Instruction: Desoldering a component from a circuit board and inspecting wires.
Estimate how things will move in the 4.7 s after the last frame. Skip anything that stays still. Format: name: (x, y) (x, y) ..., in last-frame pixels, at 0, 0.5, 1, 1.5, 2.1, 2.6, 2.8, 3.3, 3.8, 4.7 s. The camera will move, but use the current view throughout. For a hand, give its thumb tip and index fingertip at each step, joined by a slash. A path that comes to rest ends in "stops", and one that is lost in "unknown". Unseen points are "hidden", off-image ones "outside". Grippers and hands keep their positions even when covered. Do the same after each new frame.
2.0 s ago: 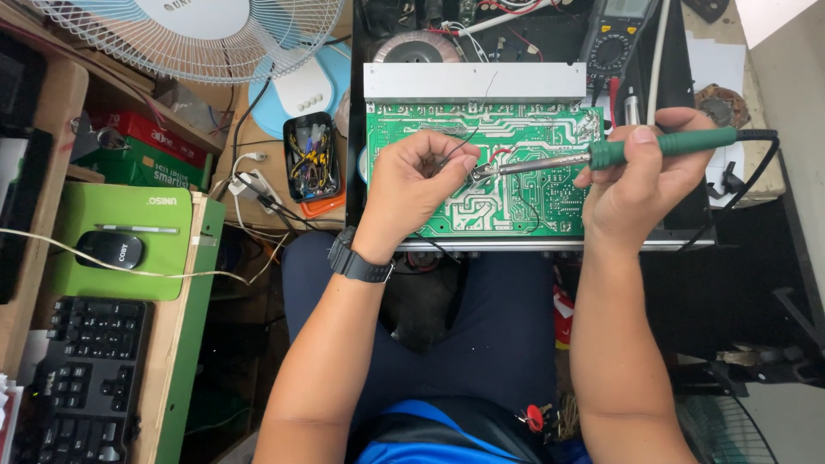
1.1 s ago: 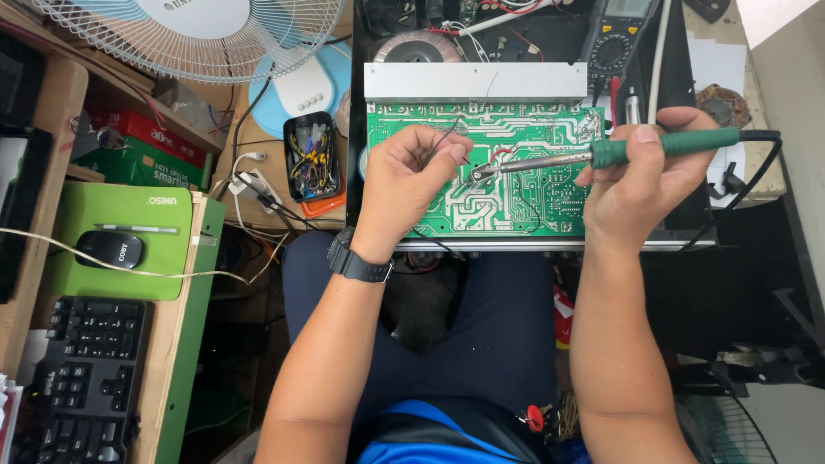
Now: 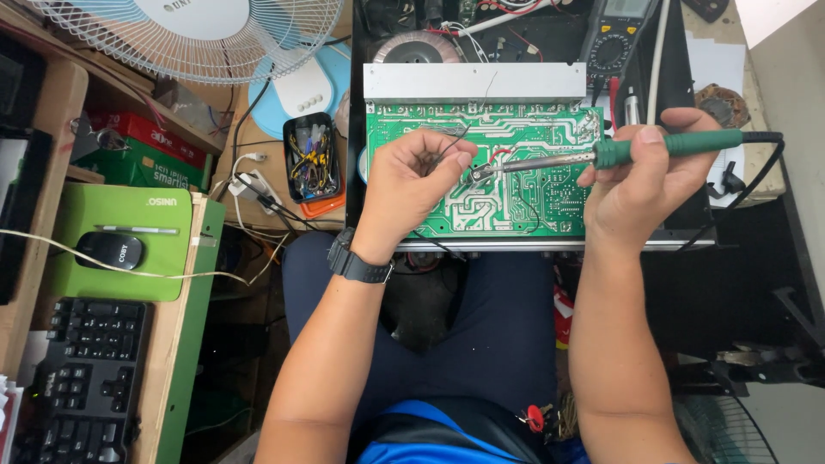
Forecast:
green-handled soldering iron: (611, 153) (609, 154) (607, 154) (605, 152) (605, 152) (619, 154) (622, 154) (637, 131) (547, 117) (538, 119)
right hand: (649, 133)/(664, 121) (645, 132)/(659, 121) (644, 129)/(657, 121) (642, 130)/(657, 121) (642, 128)/(655, 120) (658, 132)/(668, 123) (662, 132)/(671, 124) (656, 156)/(675, 135) (504, 178)/(528, 155) (482, 177)/(508, 149)

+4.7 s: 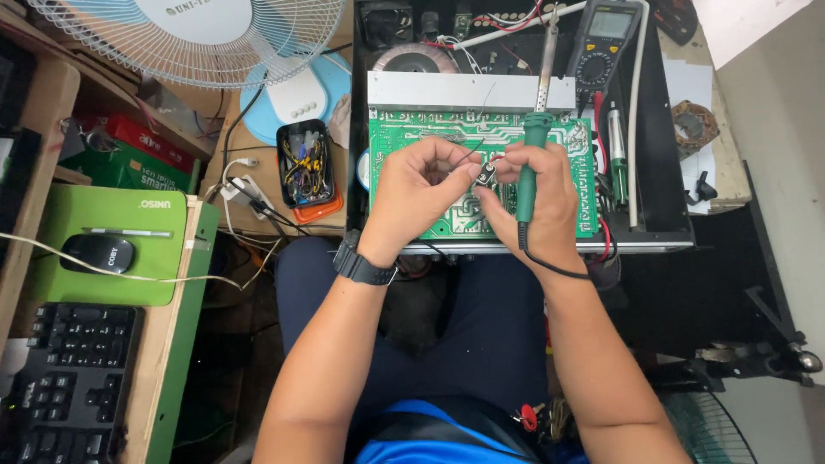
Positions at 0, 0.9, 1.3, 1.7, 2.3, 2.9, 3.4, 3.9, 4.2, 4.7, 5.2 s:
green-handled soldering iron: (536, 129) (532, 128) (528, 126) (527, 126) (541, 111) (532, 102) (534, 139) (529, 135) (525, 136) (524, 140) (502, 138)
thin black wire: (454, 165) (461, 178) (459, 175) (462, 172) (465, 181) (467, 165) (465, 180) (464, 165) (463, 165) (435, 211) (444, 177)
left hand: (474, 170)/(469, 168) (453, 167)/(459, 161) (451, 156)/(462, 158) (453, 163)/(460, 165) (459, 164)/(466, 168) (466, 171)/(471, 160) (453, 166)/(456, 169) (457, 167)/(461, 172) (453, 165)/(458, 169) (452, 168)/(457, 168) (424, 149)/(435, 150)
right hand: (483, 183)/(509, 156) (486, 183)/(507, 150) (486, 183)/(503, 152) (485, 183)/(504, 152) (505, 161)/(511, 145) (489, 155)/(501, 137) (478, 188)/(505, 165) (480, 183)/(501, 159) (480, 186)/(499, 160) (471, 185)/(490, 169) (465, 183)/(477, 171)

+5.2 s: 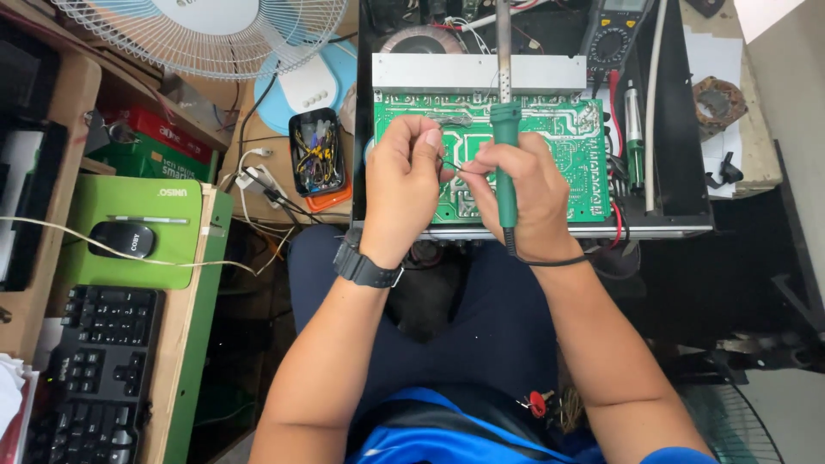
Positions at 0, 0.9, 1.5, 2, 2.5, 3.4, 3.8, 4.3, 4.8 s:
green-handled soldering iron: (505, 120) (510, 118) (553, 136) (533, 123) (533, 125) (529, 130) (536, 129) (613, 148) (635, 179)
thin black wire: (447, 162) (422, 175) (467, 170) (463, 173) (455, 169) (451, 166) (450, 172) (450, 176) (451, 181)
left hand: (427, 133)/(439, 135) (403, 113)/(417, 108) (458, 155)/(466, 153) (453, 157)/(454, 162) (466, 159)/(456, 158) (462, 151)/(461, 162) (460, 155)/(464, 159) (464, 161)/(466, 164) (467, 165)/(467, 168)
right hand: (469, 168)/(479, 154) (467, 169)/(481, 151) (494, 190)/(527, 165) (485, 180)/(508, 151) (485, 179)/(507, 148) (485, 180)/(505, 150) (504, 181)/(514, 152) (612, 169)/(631, 153) (677, 177)/(646, 173)

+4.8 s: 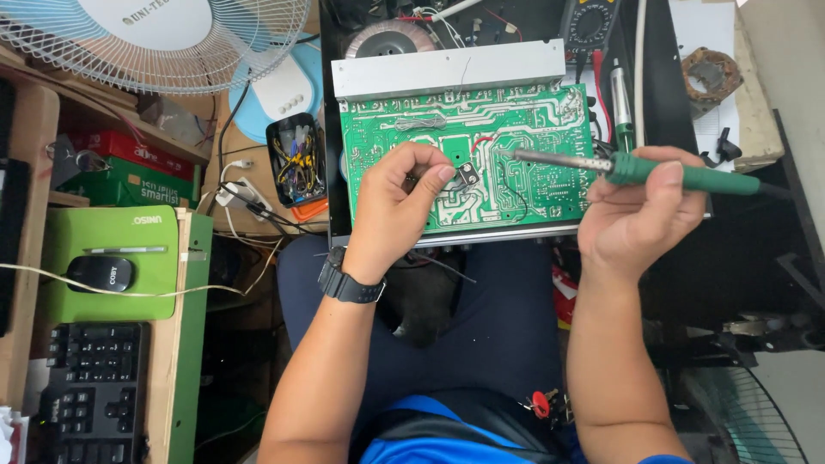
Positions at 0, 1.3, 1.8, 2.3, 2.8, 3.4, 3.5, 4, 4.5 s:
green-handled soldering iron: (627, 169) (614, 156) (614, 141) (615, 156) (607, 163) (624, 126) (619, 119) (610, 159) (609, 156)
right hand: (672, 166)/(639, 161) (649, 157)/(648, 148) (638, 153)/(661, 145) (667, 148)/(685, 141) (654, 150)/(678, 143) (672, 116)/(684, 109) (648, 126)/(682, 106) (655, 136)/(657, 141) (656, 131)/(658, 137)

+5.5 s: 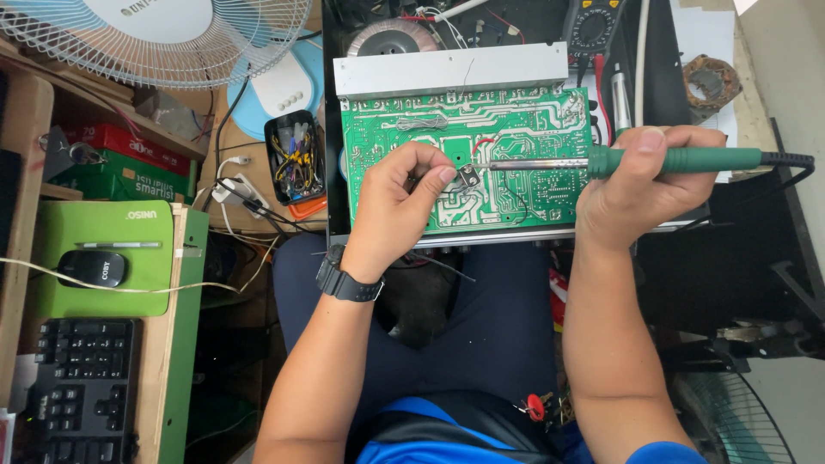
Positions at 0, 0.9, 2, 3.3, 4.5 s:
green-handled soldering iron: (605, 161) (602, 161) (601, 160) (614, 161) (821, 99)
right hand: (656, 133)/(653, 148) (653, 132)/(652, 146) (648, 130)/(649, 145) (665, 134)/(662, 149) (824, 75)/outside

